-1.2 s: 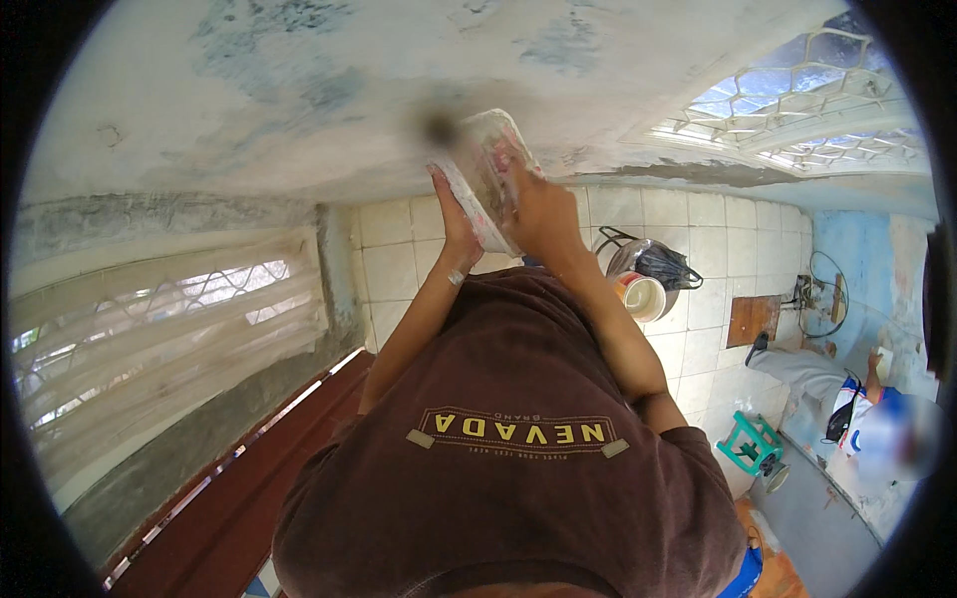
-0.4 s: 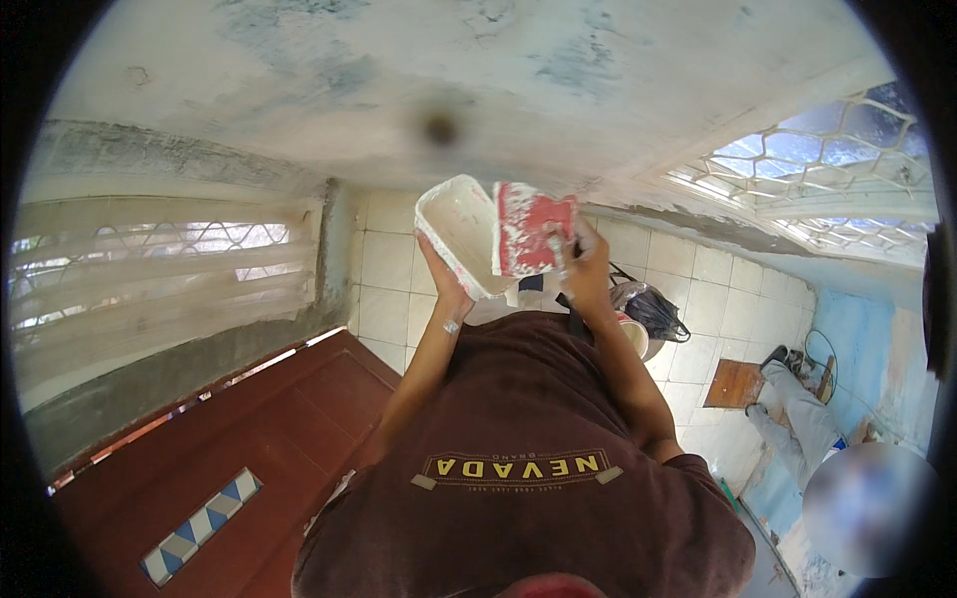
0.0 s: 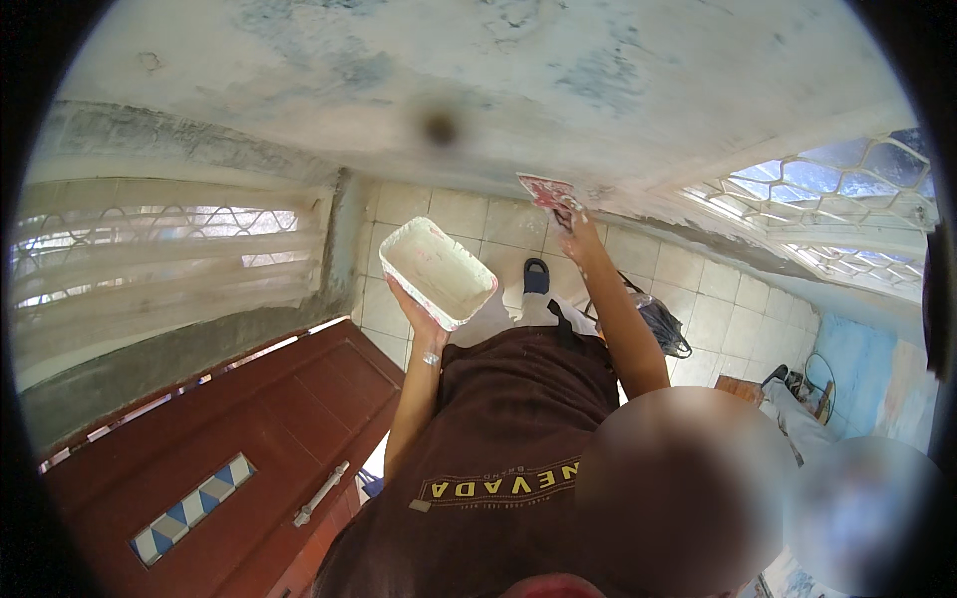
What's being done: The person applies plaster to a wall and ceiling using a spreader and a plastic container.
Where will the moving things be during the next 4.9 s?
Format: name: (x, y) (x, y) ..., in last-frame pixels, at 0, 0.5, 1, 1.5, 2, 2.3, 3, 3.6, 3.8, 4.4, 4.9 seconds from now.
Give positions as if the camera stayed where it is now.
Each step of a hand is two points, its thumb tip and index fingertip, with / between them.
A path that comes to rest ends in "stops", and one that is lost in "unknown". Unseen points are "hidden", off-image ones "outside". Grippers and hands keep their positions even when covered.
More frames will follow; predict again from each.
white plastic plaster container: (438, 272) (431, 278) (403, 285) (370, 254) (357, 247) (354, 241) (350, 245) (347, 249) (348, 249) (355, 247) (361, 246)
red plaster spreader: (552, 197) (523, 128) (507, 169) (545, 171) (514, 131) (542, 187) (491, 147) (492, 164) (528, 133) (496, 136) (515, 195)
left hand: (385, 274)/(418, 244) (377, 285)/(407, 254) (354, 294)/(383, 262) (325, 256)/(357, 228) (314, 242)/(349, 228) (314, 229)/(351, 219) unknown
right hand: (564, 202)/(557, 197) (534, 136)/(530, 129) (520, 159)/(512, 156) (559, 170)/(547, 160) (514, 140)/(508, 134) (530, 183)/(539, 179) (507, 143)/(493, 144) (518, 159)/(505, 154) (531, 138)/(530, 132) (521, 145)/(507, 138) (525, 189)/(515, 185)

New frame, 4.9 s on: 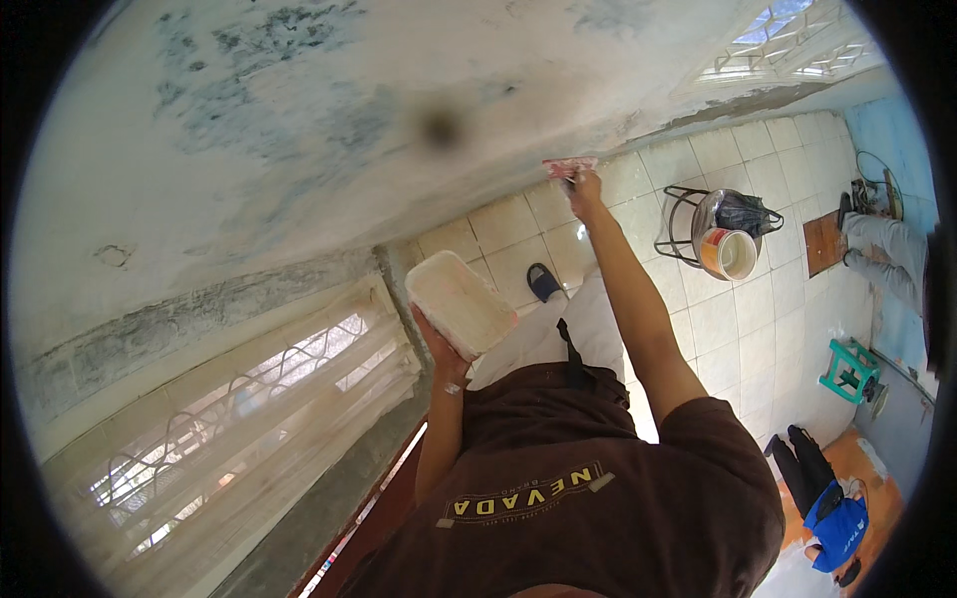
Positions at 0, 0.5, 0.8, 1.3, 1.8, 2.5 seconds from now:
white plastic plaster container: (461, 305) (465, 295) (474, 285) (466, 288) (462, 301) (487, 261)
red plaster spreader: (568, 169) (491, 162) (549, 156) (644, 67) (504, 125) (521, 271)
left hand: (414, 305)/(447, 280) (415, 297)/(447, 272) (424, 288)/(458, 265) (419, 292)/(454, 264) (413, 305)/(448, 278) (423, 263)/(461, 225)
right hand: (573, 158)/(561, 160) (507, 165)/(506, 166) (559, 138)/(539, 147) (664, 88)/(653, 80) (524, 116)/(508, 124) (540, 279)/(534, 261)

